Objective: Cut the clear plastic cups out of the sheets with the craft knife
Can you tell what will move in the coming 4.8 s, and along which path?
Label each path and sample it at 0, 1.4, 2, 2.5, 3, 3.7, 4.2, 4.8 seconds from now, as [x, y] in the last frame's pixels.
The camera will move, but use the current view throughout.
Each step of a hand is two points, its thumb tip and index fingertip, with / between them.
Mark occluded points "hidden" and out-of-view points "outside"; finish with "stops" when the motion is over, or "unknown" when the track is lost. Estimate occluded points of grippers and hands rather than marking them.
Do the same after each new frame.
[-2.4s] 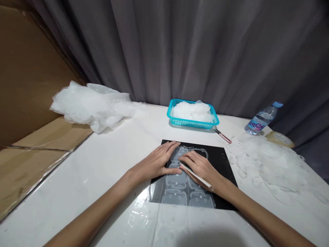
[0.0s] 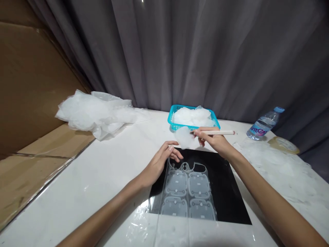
white craft knife: [214, 133] [227, 179] [223, 180] [230, 189] [223, 184] [236, 144] [232, 147] [230, 148]
clear molded plastic sheet: [188, 202] [190, 195] [191, 196] stops
clear plastic cup: [199, 185] [201, 165] [201, 164] [201, 165] [200, 162] [200, 153] [201, 158] [200, 160]
clear plastic cup: [176, 184] [182, 162] [179, 157] [177, 156] [177, 156] [177, 156] hidden hidden
clear plastic cup: [202, 210] [204, 187] stops
left hand: [173, 147]/[181, 153] [189, 141]/[191, 142] [204, 181]/[198, 157] [204, 183]/[198, 157] [203, 181]/[198, 154] [201, 171]/[197, 156] [198, 160]/[200, 168] [196, 156]/[201, 167]
right hand: [196, 131]/[195, 138] [209, 173]/[208, 173] [206, 178]/[206, 177] [208, 179]/[209, 182] [208, 165]/[201, 163] [215, 144]/[213, 152] [215, 149]/[212, 157] [214, 150]/[208, 155]

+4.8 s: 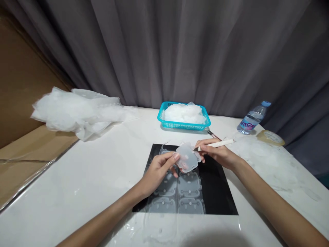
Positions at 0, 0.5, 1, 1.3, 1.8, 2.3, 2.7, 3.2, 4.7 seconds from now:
white craft knife: [215, 145] [214, 146] [214, 146] [214, 146] [213, 146] [212, 147] [213, 147] [213, 148] [205, 160]
clear plastic cup: [187, 158] [186, 158] [186, 158] [185, 158] [185, 159] [185, 160] [185, 160] [183, 160] [174, 159]
left hand: [182, 154]/[188, 165] [184, 159]/[185, 165] [183, 159]/[184, 166] [183, 158]/[184, 166] [183, 158]/[182, 169] [181, 155]/[179, 168] [185, 162]/[181, 167] [182, 156]/[180, 164] [168, 144]/[183, 148]
right hand: [200, 148]/[195, 153] [199, 149]/[195, 155] [200, 150]/[195, 155] [200, 149]/[194, 154] [199, 148]/[190, 151] [198, 149]/[192, 154] [199, 149]/[193, 155] [199, 150]/[192, 157] [194, 151]/[189, 150]

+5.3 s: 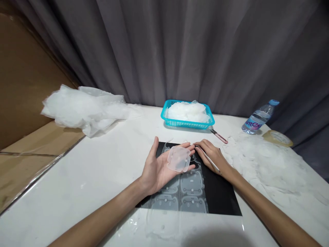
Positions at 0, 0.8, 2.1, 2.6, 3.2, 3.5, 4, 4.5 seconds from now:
left hand: [158, 136]/[189, 143] [160, 136]/[189, 141] [185, 156]/[191, 147] [177, 146]/[191, 145] [176, 147]/[192, 146] [175, 148]/[193, 150] [175, 148]/[195, 152] [172, 144]/[196, 152]

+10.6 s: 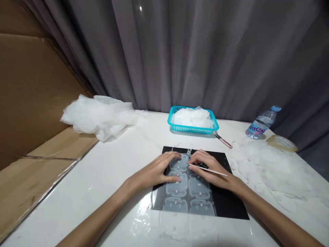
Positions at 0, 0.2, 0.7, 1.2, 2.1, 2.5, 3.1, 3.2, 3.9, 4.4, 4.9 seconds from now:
white craft knife: [209, 170] [198, 173] [199, 174] [200, 182] [220, 132] [215, 142] [210, 156] [201, 168] [201, 175] [204, 169] [211, 174]
clear plastic cup: [178, 163] [178, 163] [178, 163] [178, 163] [200, 127] [187, 147] [171, 153] [170, 153] [171, 163] [176, 161] [175, 161]
left hand: [181, 181]/[183, 158] [182, 181]/[184, 158] [184, 179]/[186, 161] [183, 179]/[184, 162] [183, 179]/[179, 151] [183, 171]/[176, 144] [183, 157]/[183, 153] [182, 157]/[180, 153] [178, 153]/[176, 154] [179, 150]/[176, 153] [179, 155]/[177, 156]
right hand: [191, 165]/[192, 165] [183, 174]/[183, 174] [184, 175]/[183, 174] [184, 175]/[184, 177] [208, 128]/[204, 134] [196, 142]/[194, 147] [190, 149]/[188, 154] [182, 161]/[182, 159] [184, 163]/[185, 167] [184, 159]/[185, 157] [186, 160]/[186, 163]

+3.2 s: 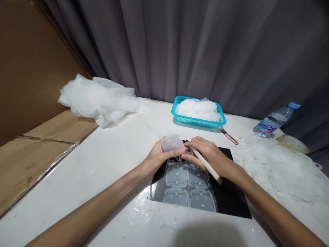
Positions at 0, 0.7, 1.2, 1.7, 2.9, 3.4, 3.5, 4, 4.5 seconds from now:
white craft knife: [205, 163] [203, 170] [208, 164] [217, 170] [231, 175] [318, 137] [307, 141] [249, 166] [225, 191]
clear molded plastic sheet: [189, 189] [189, 189] [189, 189] [189, 189] [189, 189] [189, 189] [189, 189] [183, 179] [184, 180]
clear plastic cup: [172, 144] [172, 155] [179, 153] [178, 153] [190, 157] [295, 134] hidden hidden hidden
clear plastic cup: [198, 177] [198, 177] [198, 177] [198, 177] [198, 177] [198, 177] [198, 177] [201, 167] [199, 170]
left hand: [185, 150]/[182, 145] [181, 145]/[178, 146] [182, 142]/[179, 145] [182, 148]/[180, 148] [187, 157]/[186, 157] [186, 173]/[188, 154] [187, 173]/[187, 149] [181, 162]/[187, 146] [198, 193]/[202, 165]
right hand: [184, 154]/[184, 152] [186, 156]/[187, 161] [187, 152]/[188, 150] [190, 154]/[189, 156] [199, 157]/[194, 156] [289, 130]/[301, 131] unknown

